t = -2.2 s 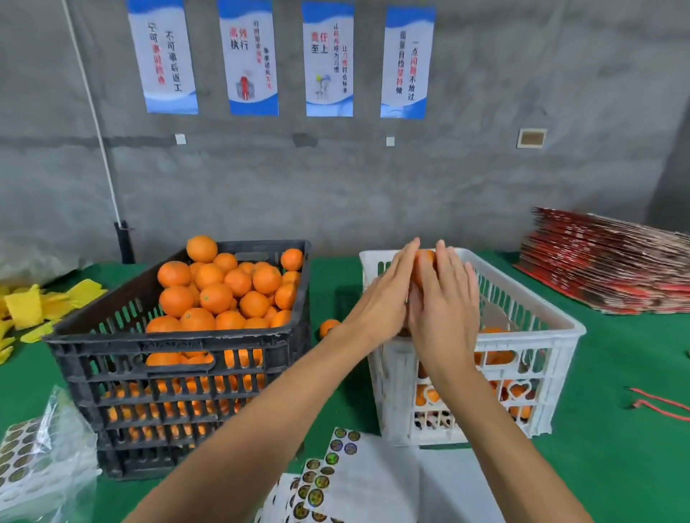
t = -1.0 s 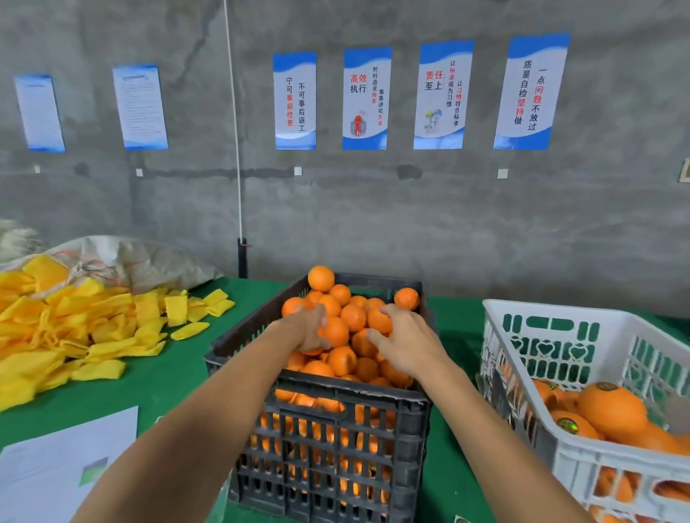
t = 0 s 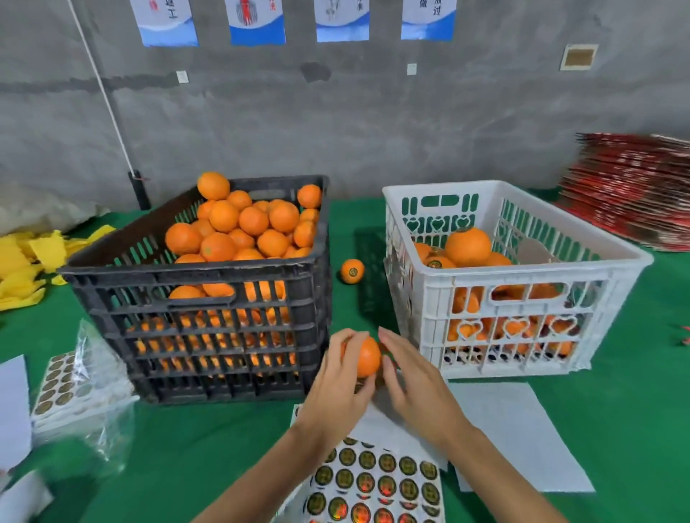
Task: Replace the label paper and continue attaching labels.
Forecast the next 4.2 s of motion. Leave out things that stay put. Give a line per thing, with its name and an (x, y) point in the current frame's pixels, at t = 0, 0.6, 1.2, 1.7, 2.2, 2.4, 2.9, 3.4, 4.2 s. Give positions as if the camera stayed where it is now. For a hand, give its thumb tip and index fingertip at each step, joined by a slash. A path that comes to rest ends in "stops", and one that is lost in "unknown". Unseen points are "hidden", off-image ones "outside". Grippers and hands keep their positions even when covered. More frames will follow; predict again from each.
orange: (364, 356) (356, 380) (353, 377) (353, 378) (354, 379) (354, 380) (355, 378) (355, 379) (381, 319)
mostly used sheet of round labels: (390, 431) (390, 431) (392, 439) (394, 445) (400, 444) (398, 447) (396, 451) (405, 456) (366, 398)
left hand: (374, 370)/(369, 333) (362, 379)/(348, 348) (360, 380)/(346, 347) (358, 380)/(348, 350) (360, 381)/(348, 352) (360, 381)/(348, 352) (359, 381)/(347, 352) (360, 380)/(349, 353) (387, 311)/(379, 288)
right hand: (382, 360)/(376, 331) (367, 403)/(372, 393) (363, 413)/(365, 403) (369, 404)/(369, 405) (367, 420)/(366, 405) (371, 414)/(368, 409) (369, 421)/(365, 407) (376, 409)/(374, 413) (379, 336)/(403, 291)

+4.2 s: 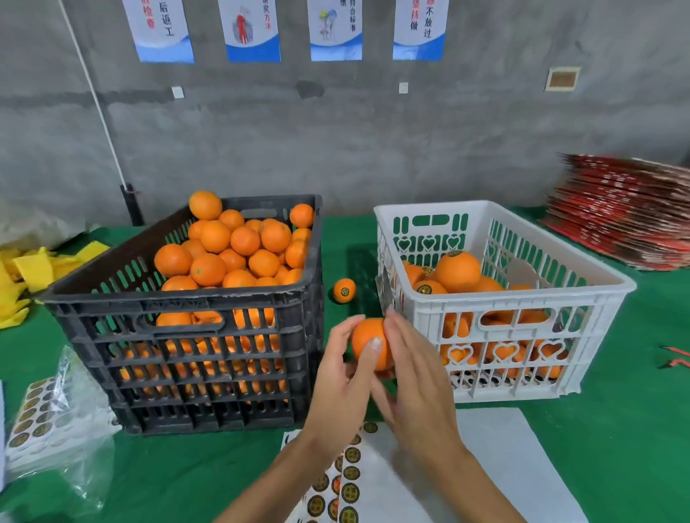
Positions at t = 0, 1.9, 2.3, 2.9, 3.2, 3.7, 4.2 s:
orange: (372, 343) (497, 276) stops
orange: hidden hidden (309, 229) (350, 411) stops
left hand: (376, 341)/(368, 317) (221, 278)/(208, 261) (320, 249)/(313, 206) (373, 432)/(348, 384) stops
right hand: (369, 365)/(392, 320) (282, 252)/(283, 269) (304, 234)/(319, 206) (373, 417)/(366, 416) (363, 449)/(376, 408) (368, 426)/(374, 415) (387, 432)/(376, 401)

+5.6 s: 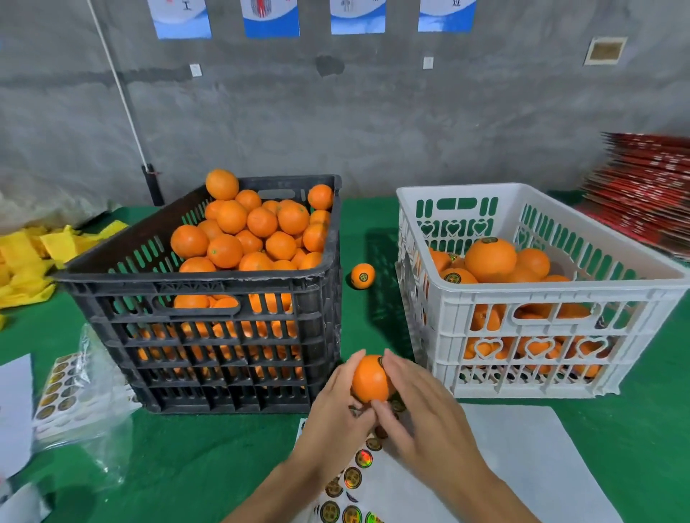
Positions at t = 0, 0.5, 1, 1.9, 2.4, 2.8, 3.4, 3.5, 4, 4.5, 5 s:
orange: (372, 380) (468, 198) hidden hidden hidden hidden hidden hidden hidden hidden hidden
orange: (189, 240) (189, 240) (189, 240) (265, 233) (329, 227) (378, 367) (343, 405) (348, 410) (350, 407) (351, 405) (355, 402)
mostly used sheet of round labels: (404, 485) (404, 485) (404, 485) (404, 485) (404, 485) (404, 485) (403, 483) (401, 483) (405, 488) (399, 486) (390, 437)
left hand: (383, 403)/(369, 347) (450, 224)/(456, 170) (244, 257)/(230, 232) (209, 267)/(192, 211) (343, 248)/(313, 185) (381, 398)/(377, 348) (364, 426)/(329, 370) (367, 428)/(335, 372) (365, 422)/(338, 373) (366, 421)/(339, 372) (372, 417)/(346, 371)
right hand: (372, 406)/(381, 360) (471, 210)/(477, 188) (267, 219)/(258, 205) (261, 235)/(262, 235) (288, 238)/(321, 179) (357, 397)/(374, 339) (375, 441)/(375, 410) (374, 433)/(376, 403) (374, 449)/(373, 416) (371, 436)/(373, 427) (384, 380)/(384, 382)

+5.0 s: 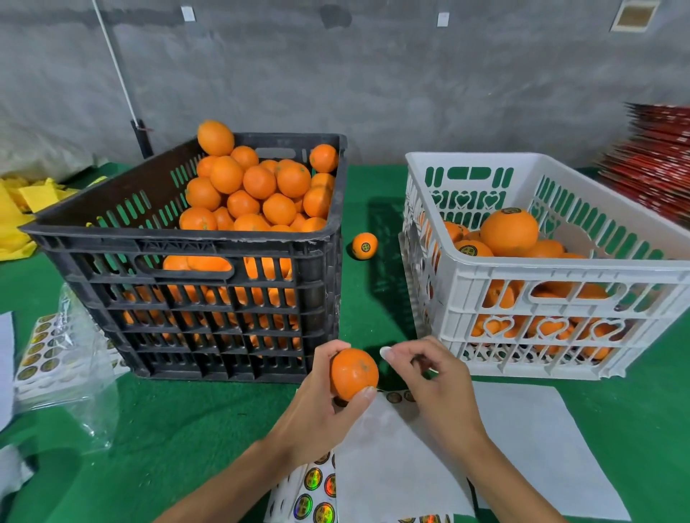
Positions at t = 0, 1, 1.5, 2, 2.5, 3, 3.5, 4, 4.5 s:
orange: (354, 374) (513, 155) hidden hidden hidden hidden hidden hidden hidden
orange: hidden hidden hidden hidden hidden (365, 160) (382, 346) (358, 361) (362, 365)
left hand: (373, 392)/(347, 343) (510, 168)/(521, 105) unknown
right hand: (387, 355)/(388, 356) (488, 181)/(540, 137) (275, 165)/(290, 140) (291, 159)/(299, 161) (303, 145)/(312, 146) (380, 144)/(393, 118) (394, 334)/(387, 312) (374, 414)/(371, 375) (386, 407)/(385, 386)

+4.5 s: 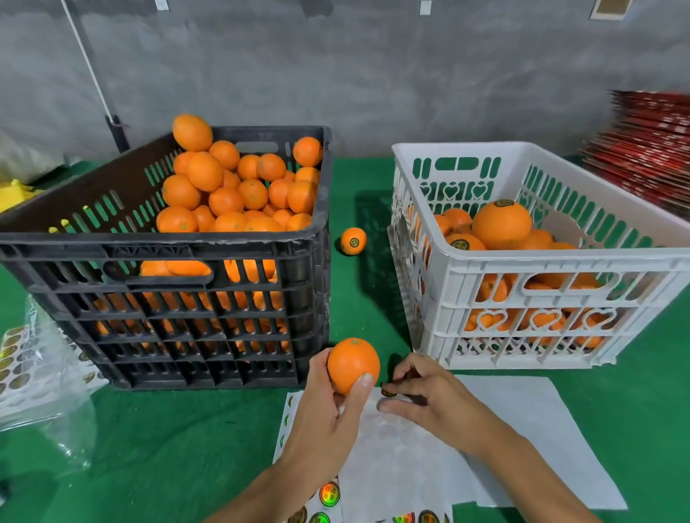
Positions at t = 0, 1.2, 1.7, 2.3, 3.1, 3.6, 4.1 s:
orange: (354, 366) (357, 363) (357, 365) (359, 367) (396, 227) (450, 189) (450, 189)
mostly used sheet of round labels: (397, 458) (400, 467) (404, 474) (431, 506) stops
left hand: (366, 378)/(344, 350) (373, 383)/(350, 351) (374, 382)/(351, 352) (375, 380)/(354, 353) (424, 233)/(405, 200) (369, 127)/(389, 114) (224, 179)/(211, 134)
right hand: (380, 406)/(378, 384) (386, 390)/(384, 388) (388, 385)/(388, 384) (389, 366)/(392, 367) (424, 280)/(439, 207) (379, 174)/(382, 105) (239, 149)/(246, 127)

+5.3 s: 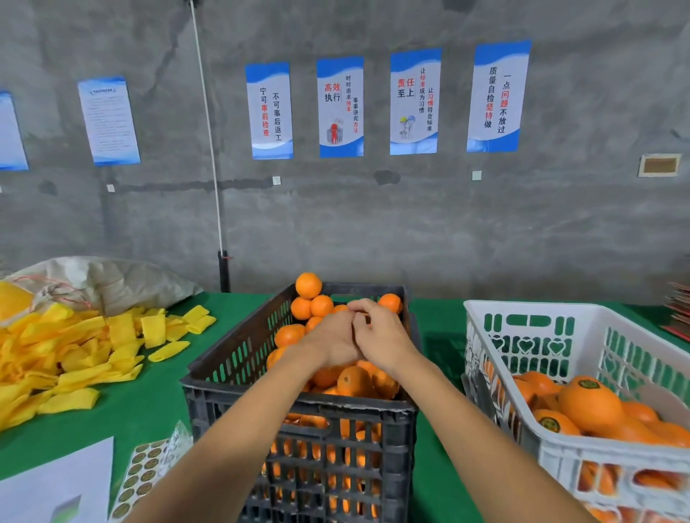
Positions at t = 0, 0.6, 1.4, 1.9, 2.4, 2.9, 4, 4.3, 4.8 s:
orange: hidden (507, 443) outside outside outside outside hidden hidden hidden
orange: hidden (306, 368) (306, 368) (306, 368) (306, 368) (306, 368) (305, 356) (305, 353) (455, 350)
left hand: (366, 351)/(368, 344) (550, 467)/(502, 416) outside outside outside (439, 513)/(459, 507) (322, 386)/(307, 347) (310, 367)/(318, 343) (462, 371)/(463, 311)
right hand: (357, 311)/(349, 305) (496, 441)/(502, 403) outside outside outside outside/(458, 519) (355, 347)/(368, 358) (360, 344)/(368, 357) (437, 357)/(470, 322)

